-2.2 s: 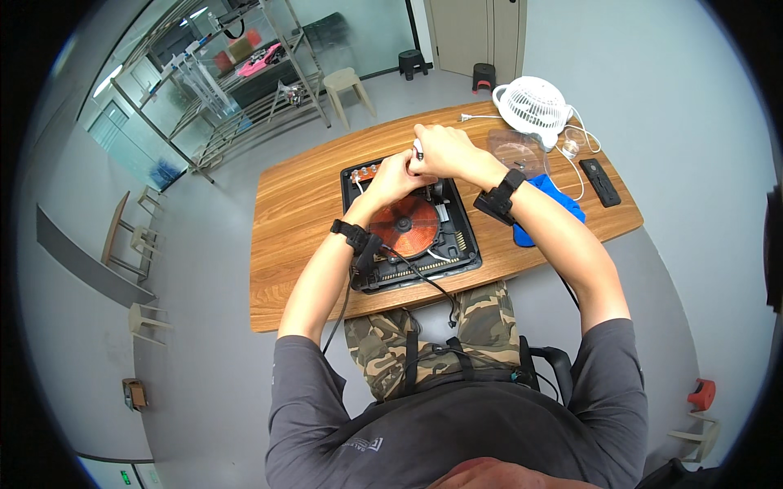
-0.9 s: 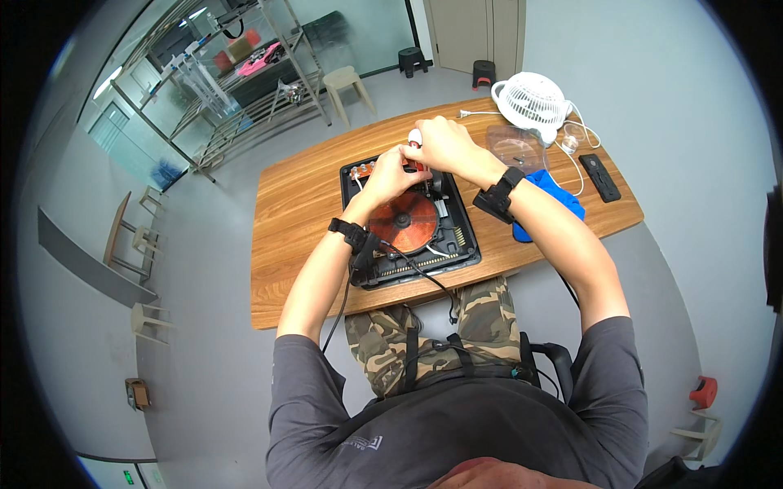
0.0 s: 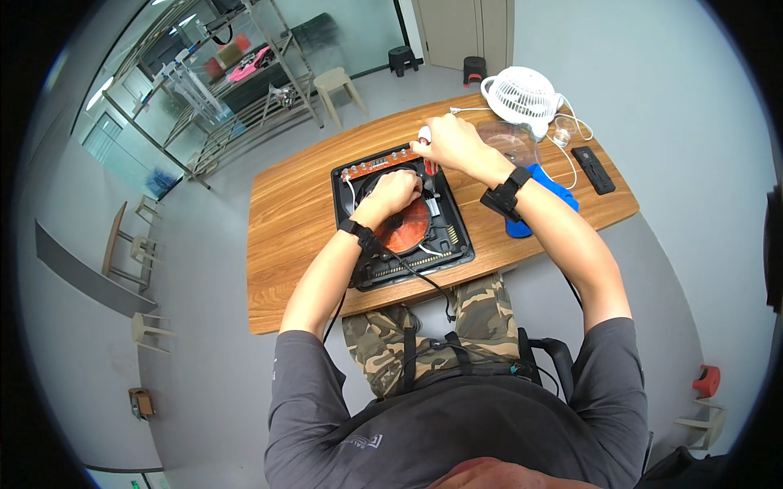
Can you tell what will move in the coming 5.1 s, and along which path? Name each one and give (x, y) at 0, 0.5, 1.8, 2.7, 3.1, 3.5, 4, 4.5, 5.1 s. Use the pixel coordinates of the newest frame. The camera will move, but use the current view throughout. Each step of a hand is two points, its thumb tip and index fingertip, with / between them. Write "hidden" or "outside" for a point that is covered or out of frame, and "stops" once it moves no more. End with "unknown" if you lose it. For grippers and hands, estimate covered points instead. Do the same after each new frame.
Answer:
red and white screwdriver: (429, 158) (432, 158) (424, 160) (368, 199) (369, 202) (377, 199) (369, 220) (371, 226) (369, 228)
left hand: (417, 195)/(415, 191) (418, 196)/(412, 191) (405, 191)/(407, 189) (323, 254)/(321, 252) (323, 256)/(321, 252) (321, 254)/(318, 248) (362, 233)/(356, 229) (373, 241)/(367, 231) (368, 244)/(362, 231)
right hand: (417, 142)/(433, 140) (418, 146)/(435, 138) (408, 145)/(428, 138) (349, 188)/(370, 177) (349, 195)/(371, 183) (357, 190)/(378, 177) (351, 212)/(364, 195) (351, 221)/(366, 205) (351, 224)/(363, 207)

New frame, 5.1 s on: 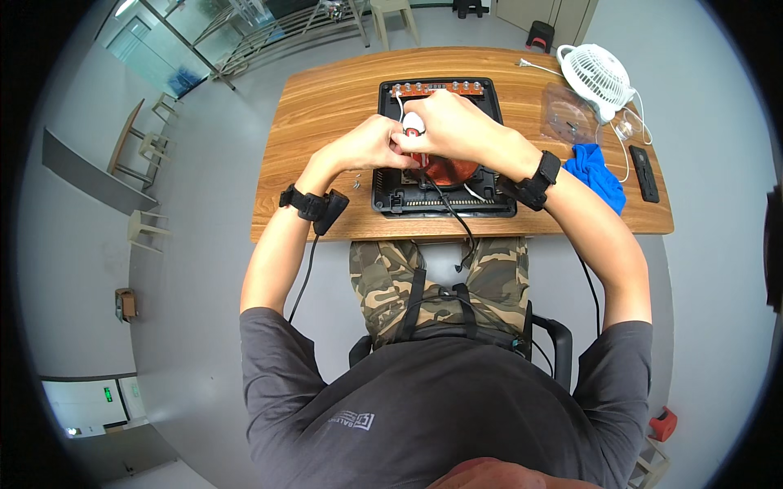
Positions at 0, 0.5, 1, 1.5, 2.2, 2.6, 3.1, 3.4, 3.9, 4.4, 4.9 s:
red and white screwdriver: (417, 150) (418, 148) (414, 139) stops
left hand: (409, 168)/(405, 153) (417, 172)/(414, 154) (418, 172)/(417, 154) (421, 166)/(417, 151) (424, 167)/(423, 150) (429, 167)/(427, 149) (430, 165)/(424, 150) (424, 163)/(415, 150) (429, 167)/(422, 147) (433, 163)/(427, 145) (427, 162)/(417, 146)

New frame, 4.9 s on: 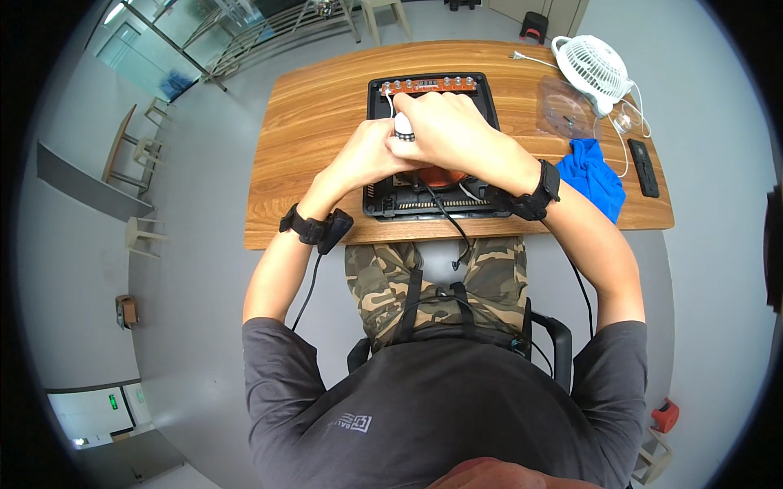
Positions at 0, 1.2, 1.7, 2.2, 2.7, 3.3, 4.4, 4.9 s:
red and white screwdriver: (405, 137) (404, 139) (403, 137) (402, 132) (425, 123) (438, 121) stops
left hand: (419, 163)/(408, 146) (414, 166)/(400, 150) (415, 168)/(405, 147) (419, 163)/(407, 144) (405, 190)/(408, 181) (412, 189)/(412, 179) (414, 186)/(413, 178) (408, 174)/(406, 165)
right hand: (398, 139)/(413, 118) (396, 141)/(403, 111) (392, 140)/(401, 103) (380, 137)/(406, 111) (403, 111)/(428, 92) (418, 106)/(445, 90) stops

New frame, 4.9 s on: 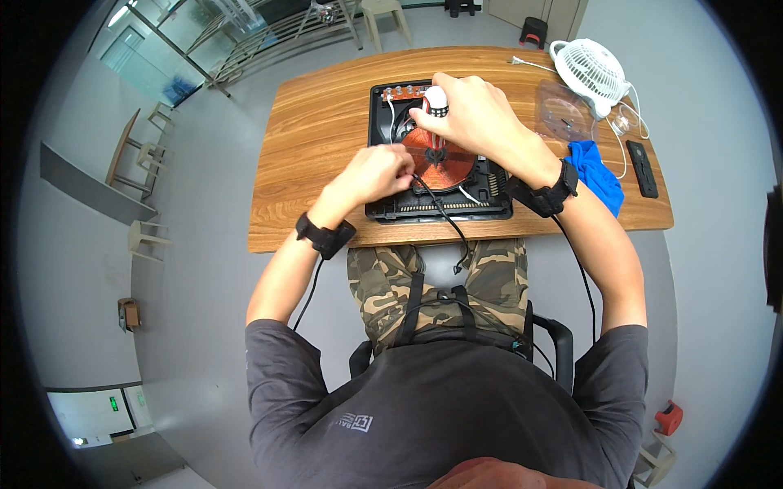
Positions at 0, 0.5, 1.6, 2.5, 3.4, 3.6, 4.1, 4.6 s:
red and white screwdriver: (436, 127) (396, 140) (557, 140) (527, 173) (527, 159) stops
left hand: (407, 178)/(406, 169) (331, 179)/(332, 179) (370, 162)/(365, 154) (399, 177)/(393, 170) (434, 195)/(424, 162) (438, 196)/(424, 170) (418, 192)/(406, 177) (407, 168)/(391, 154)
right hand: (415, 115)/(441, 95) (413, 114)/(439, 101) (539, 114)/(560, 120) (515, 154)/(533, 154) (470, 154)/(490, 158) (467, 155)/(486, 156) (463, 154)/(482, 161) (464, 152)/(482, 161)

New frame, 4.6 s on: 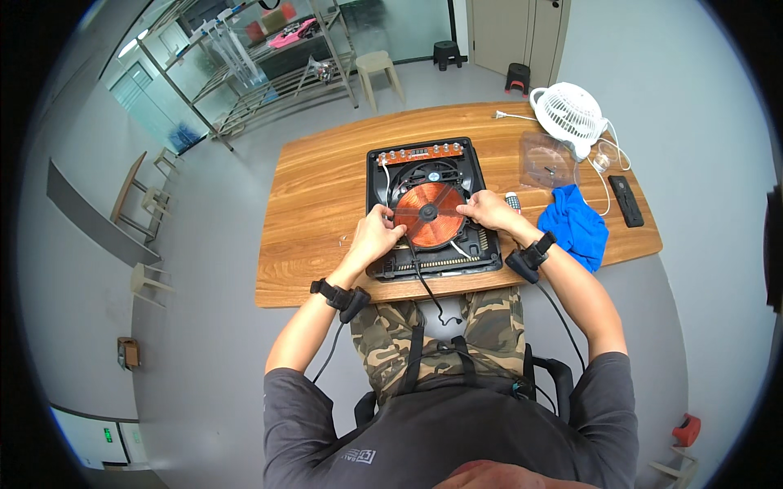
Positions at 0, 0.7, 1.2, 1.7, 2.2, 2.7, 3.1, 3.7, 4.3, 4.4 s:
red and white screwdriver: (514, 204) (514, 204) (514, 204) (514, 204) (514, 204) (514, 204) (514, 204) (500, 227) stops
round copper induction coil: (428, 213) (439, 187) (442, 184) (438, 189) stops
left hand: (404, 228)/(389, 216) (405, 199)/(399, 203) (404, 190)/(403, 197) (390, 187)/(392, 192) (389, 197)/(388, 197) (390, 216)/(382, 217) (388, 227)/(382, 224) stops
right hand: (456, 210)/(473, 217) (467, 180)/(481, 189) (472, 182)/(489, 186) (470, 181)/(487, 189) (472, 183)/(490, 184) (502, 189)/(519, 192) (509, 206)/(527, 207) (499, 216)/(520, 215) stops

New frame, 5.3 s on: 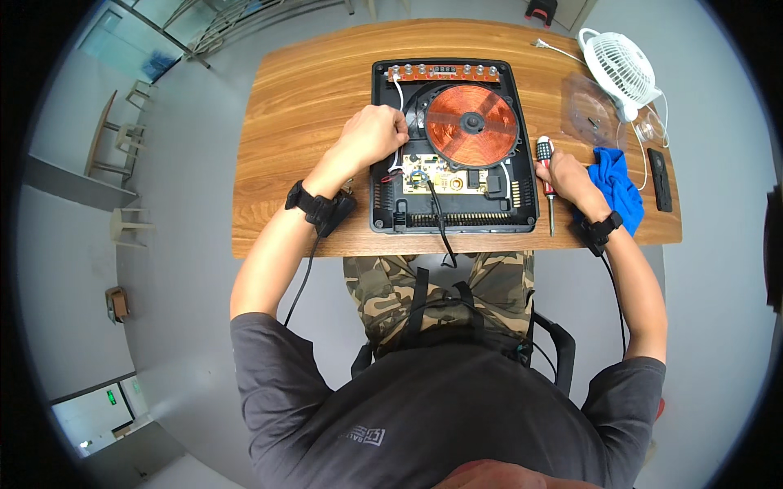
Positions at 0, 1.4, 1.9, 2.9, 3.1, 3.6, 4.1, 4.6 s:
red and white screwdriver: (547, 176) (590, 109) (452, 122) (403, 122) (403, 121) (402, 123) (400, 125) (395, 123)
left hand: (402, 136)/(400, 135) (423, 161)/(413, 160) (417, 150)/(416, 136) (411, 138)/(395, 130) (412, 139)/(397, 130) (415, 139)/(399, 132) (413, 141)/(398, 132) (407, 136)/(400, 125)
right hand: (535, 165)/(553, 171) (573, 83)/(587, 98) (435, 107)/(448, 76) (392, 113)/(402, 87) (393, 114)/(401, 86) (391, 115)/(397, 88) (388, 114)/(403, 91) (384, 113)/(398, 91)

